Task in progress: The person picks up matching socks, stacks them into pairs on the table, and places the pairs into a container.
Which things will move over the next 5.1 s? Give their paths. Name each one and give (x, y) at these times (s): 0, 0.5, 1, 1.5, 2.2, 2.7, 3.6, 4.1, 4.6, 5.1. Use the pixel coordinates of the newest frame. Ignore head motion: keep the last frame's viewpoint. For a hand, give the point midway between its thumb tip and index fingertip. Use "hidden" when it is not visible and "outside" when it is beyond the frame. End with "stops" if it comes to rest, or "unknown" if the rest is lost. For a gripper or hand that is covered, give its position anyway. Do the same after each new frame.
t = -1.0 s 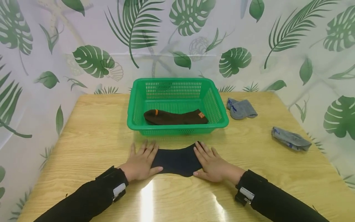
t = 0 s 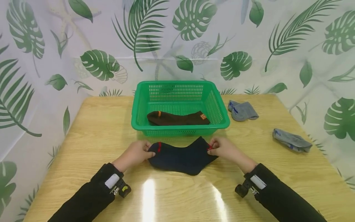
navy sock pair with red marks: (181, 158) (182, 116) (180, 118) stops
grey sock with blue logo: (242, 111) (242, 111) (242, 111) (242, 111) (242, 111) (242, 111) (242, 112) (226, 140) (198, 167) (194, 169)
left hand: (161, 149) (156, 110) (162, 107) unknown
right hand: (212, 147) (219, 108) (207, 115) (188, 120) (189, 123) (191, 124) (241, 116) (227, 144) (205, 147) (210, 151)

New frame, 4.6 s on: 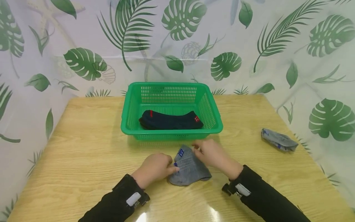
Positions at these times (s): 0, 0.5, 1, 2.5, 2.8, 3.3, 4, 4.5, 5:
grey sock with blue logo: (189, 169) (184, 171) (175, 171) (173, 158) (174, 159) stops
grey sock with blue logo: (279, 140) (279, 140) (279, 140) (279, 140) (279, 140) (279, 140) (279, 140) (279, 140) (268, 136)
left hand: (180, 165) (173, 164) (163, 157) (161, 156) (172, 151) (171, 154) (172, 154) (164, 153) (159, 155)
right hand: (196, 148) (201, 152) (201, 155) (198, 157) (190, 155) (190, 157) (190, 157) (242, 134) (267, 139)

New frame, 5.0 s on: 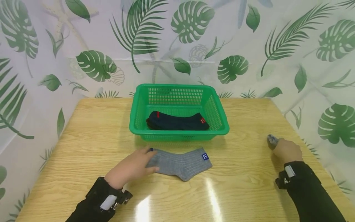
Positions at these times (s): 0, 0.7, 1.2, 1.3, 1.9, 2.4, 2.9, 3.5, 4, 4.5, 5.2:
grey sock with blue logo: (275, 142) (231, 150) (203, 150) (199, 153) (180, 159) (178, 157) (176, 157) (177, 157) (176, 162) stops
left hand: (165, 156) (172, 162) (193, 156) (195, 159) (163, 146) (163, 156) (156, 145) (154, 140) (153, 145) (153, 147) (174, 160)
right hand: (273, 145) (232, 146) (212, 144) (207, 147) (215, 151) (208, 157) (207, 156) (215, 151) (207, 153) (209, 153) (187, 161)

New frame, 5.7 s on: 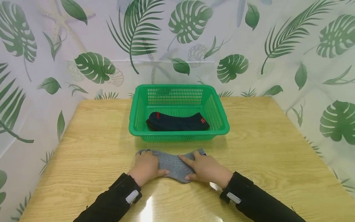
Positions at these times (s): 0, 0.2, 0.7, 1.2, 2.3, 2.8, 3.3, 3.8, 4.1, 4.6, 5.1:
grey sock with blue logo: (174, 176) (174, 176) (174, 176) (171, 175) (175, 139) (176, 127) (177, 126) (177, 123) stops
grey sock with blue logo: (172, 165) (172, 165) (171, 164) (174, 164) (181, 128) (178, 121) stops
left hand: (168, 164) (163, 162) (150, 157) (151, 153) (156, 113) (162, 108) (161, 112) (182, 124) (180, 124) (178, 124) (180, 126)
right hand: (188, 163) (189, 163) (195, 159) (210, 159) (218, 117) (204, 110) (206, 114) (186, 122) (186, 123) (191, 123) (190, 124)

